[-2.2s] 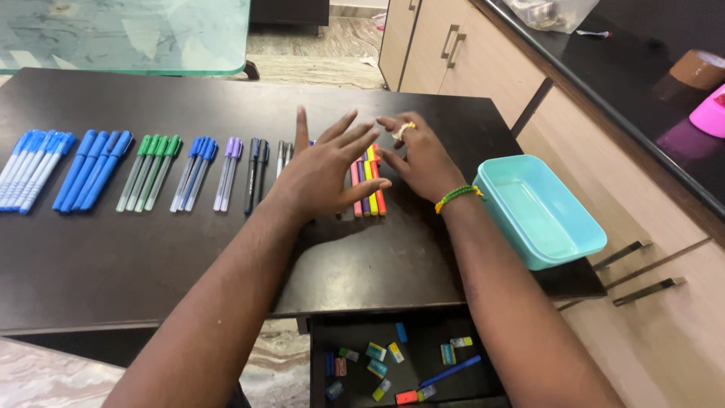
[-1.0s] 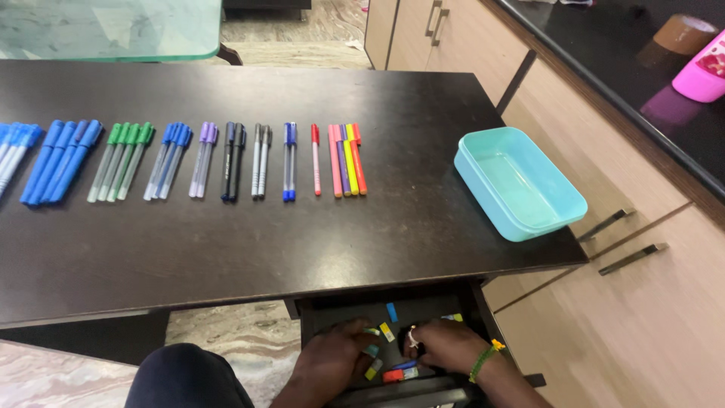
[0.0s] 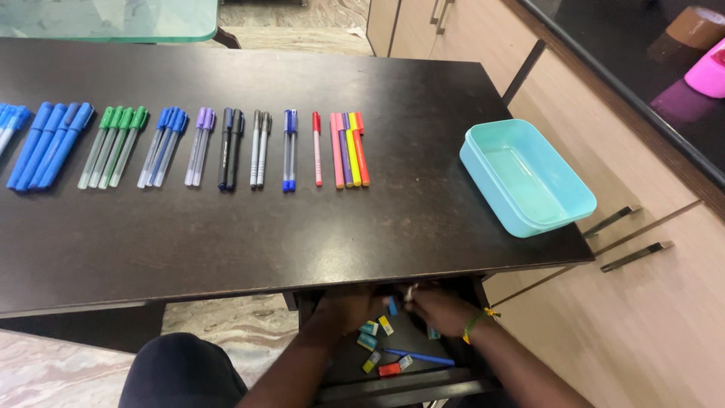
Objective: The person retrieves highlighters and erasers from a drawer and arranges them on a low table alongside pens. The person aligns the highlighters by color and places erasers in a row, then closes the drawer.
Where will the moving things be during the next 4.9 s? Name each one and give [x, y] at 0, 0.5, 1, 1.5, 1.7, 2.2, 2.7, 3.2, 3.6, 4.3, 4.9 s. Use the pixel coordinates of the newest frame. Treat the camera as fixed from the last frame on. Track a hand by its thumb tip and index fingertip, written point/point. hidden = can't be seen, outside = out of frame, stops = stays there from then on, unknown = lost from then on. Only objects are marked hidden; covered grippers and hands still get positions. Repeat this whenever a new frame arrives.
blue marker pen: [419, 357] [419, 357] [419, 357] [419, 357] [419, 357] [419, 357] [392, 367] [380, 370] outside [294, 233] [292, 226]
small blue eraser: [392, 306] [390, 330] stops
left hand: [385, 304]/[378, 285] [357, 341]/[374, 317] [338, 333]/[346, 315] [336, 317]/[344, 303] [336, 320]/[338, 317] [334, 333]/[334, 332] [372, 375]/[375, 349] [370, 352]/[373, 327] [374, 372]/[383, 339] [298, 217]/[305, 192] [279, 207]/[282, 195]
right hand: [414, 311]/[405, 297] [408, 356]/[391, 322] [442, 337]/[430, 317] [443, 341]/[427, 310] [425, 342]/[419, 313] [395, 345]/[386, 331] [410, 357]/[410, 340] [407, 352]/[408, 332] [396, 361]/[385, 334] [382, 185]/[383, 174] [376, 188]/[382, 176]

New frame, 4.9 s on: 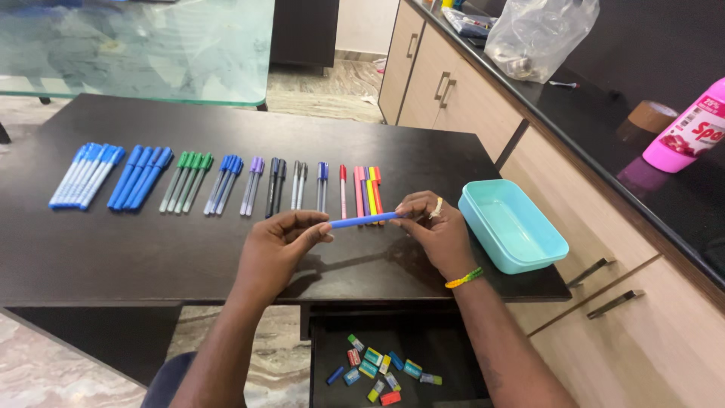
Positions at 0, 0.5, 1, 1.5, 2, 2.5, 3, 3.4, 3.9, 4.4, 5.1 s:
blue marker pen: [364, 220] [365, 218] [362, 230] [381, 296] [377, 368] [327, 333] [327, 333] [327, 335] [328, 337] [352, 351] [350, 233]
blue marker cap: [335, 375] [335, 375] [335, 375] [335, 375] [335, 375] [335, 375] [335, 375] [338, 372] [359, 348] [401, 363] [425, 199]
left hand: [322, 228]/[324, 220] [321, 232]/[321, 218] [339, 250]/[342, 229] [353, 310]/[360, 290] [349, 386]/[360, 364] [317, 343]/[330, 324] [319, 341]/[329, 330] [320, 341]/[329, 330] [316, 348]/[330, 332] [338, 366]/[353, 345] [342, 241]/[347, 228]
right hand: [397, 221]/[403, 212] [397, 220]/[395, 207] [391, 232]/[394, 220] [402, 306]/[411, 294] [387, 378]/[379, 362] [362, 351]/[354, 342] [345, 377]/[341, 371] [351, 387]/[347, 373] [363, 363]/[360, 354] [408, 388]/[399, 377] [423, 201]/[428, 187]

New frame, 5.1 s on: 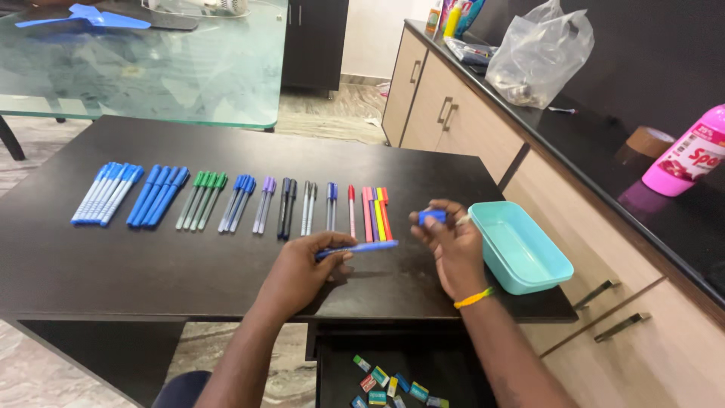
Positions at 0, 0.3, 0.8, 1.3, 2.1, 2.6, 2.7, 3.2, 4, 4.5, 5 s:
blue marker pen: [358, 248] [354, 242] [361, 244] [361, 248] [359, 248] [361, 251] [368, 251] [413, 244] [403, 214] stops
blue marker cap: [432, 216] [408, 228] [397, 236] [391, 241] [388, 243] [390, 244] [397, 243] [443, 217] [407, 185] stops
left hand: [349, 257]/[354, 244] [336, 248]/[350, 237] [335, 253]/[351, 238] [343, 258]/[354, 246] [343, 258]/[353, 247] [343, 263]/[355, 250] [350, 263]/[361, 249] [395, 271]/[400, 250] [390, 197]/[395, 179] [387, 195]/[389, 178] [383, 203]/[385, 182]
right hand: [428, 219]/[432, 205] [411, 234]/[413, 219] [399, 241]/[397, 226] [395, 248]/[394, 232] [395, 249]/[387, 236] [394, 251]/[386, 240] [401, 249]/[392, 237] [428, 229]/[423, 221] [404, 193]/[407, 182] [402, 195]/[405, 187] [401, 194]/[404, 188]

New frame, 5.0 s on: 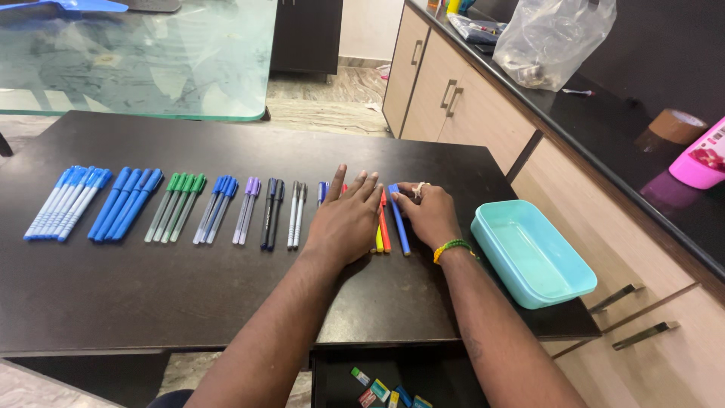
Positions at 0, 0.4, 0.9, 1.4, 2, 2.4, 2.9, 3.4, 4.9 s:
left hand: [376, 207]/[378, 182] [379, 217]/[375, 184] [377, 219]/[376, 190] [378, 216]/[377, 189] [378, 217]/[377, 188] [377, 220]/[376, 193] [380, 216]/[378, 187] [354, 197]/[356, 183] [348, 201]/[348, 198]
right hand: [396, 195]/[400, 187] [392, 193]/[397, 183] [389, 197]/[397, 184] [391, 202]/[393, 189] [391, 202]/[394, 192] [391, 203]/[393, 193] [391, 201]/[392, 193] [380, 206]/[381, 192] [384, 210]/[385, 198]

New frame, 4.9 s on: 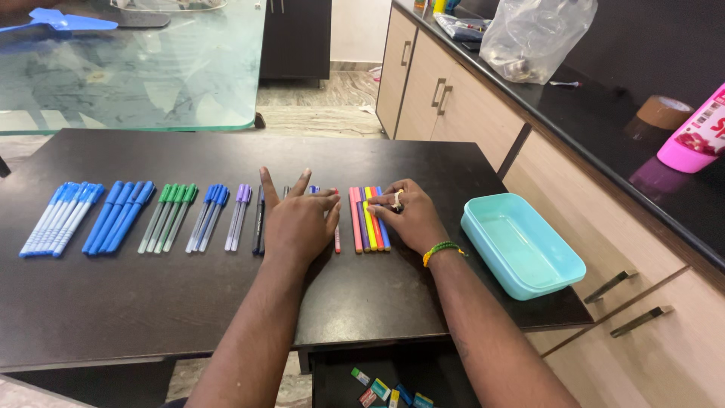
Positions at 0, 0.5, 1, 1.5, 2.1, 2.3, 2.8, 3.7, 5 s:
small blue eraser: [404, 393] [404, 393] [404, 393] [404, 393] [404, 393] [404, 393] [404, 393] hidden [191, 348]
left hand: [336, 204]/[337, 201] [384, 220]/[389, 210] [416, 400]/[421, 382] [376, 400]/[383, 373] [363, 386]/[382, 372] [363, 392]/[374, 387] outside/[393, 386] outside/[383, 406] [238, 363]/[235, 329]
right hand: [373, 210]/[373, 198] [384, 207]/[382, 196] [441, 387]/[429, 373] [413, 399]/[399, 389] [418, 394]/[410, 401] [427, 379]/[419, 381] [425, 386]/[411, 376] [411, 403]/[409, 393] [256, 362]/[251, 349]

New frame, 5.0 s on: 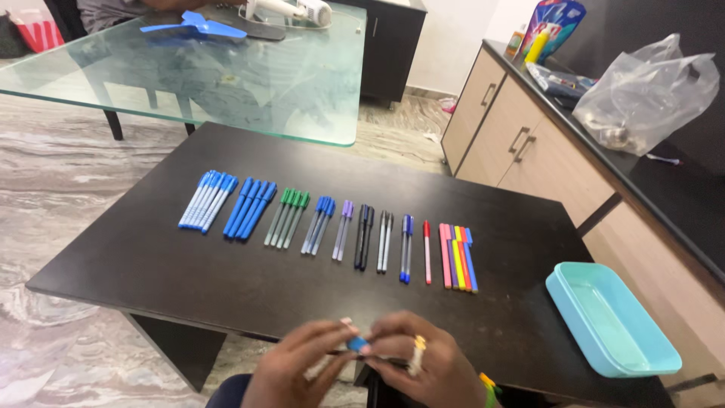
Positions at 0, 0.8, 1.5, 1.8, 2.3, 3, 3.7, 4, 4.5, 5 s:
small blue eraser: [357, 343] [305, 290] [257, 134] [266, 134] [269, 139] [258, 139] [258, 139] [258, 139] [258, 139] hidden
left hand: [350, 361]/[354, 330] [305, 306]/[301, 288] [276, 161]/[282, 153] [275, 153]/[276, 142] [260, 164]/[273, 145] [279, 153]/[265, 123] [392, 157]/[355, 59] [392, 156]/[362, 64] [375, 161]/[382, 66] [308, 188]/[299, 169]
right hand: [373, 365]/[374, 352] [325, 314]/[326, 299] [299, 170]/[301, 160] [300, 161]/[301, 150] [299, 167]/[297, 158] [291, 162]/[294, 151] [354, 192]/[343, 186] [397, 216]/[386, 208] [379, 211]/[364, 202] [305, 202]/[310, 164]

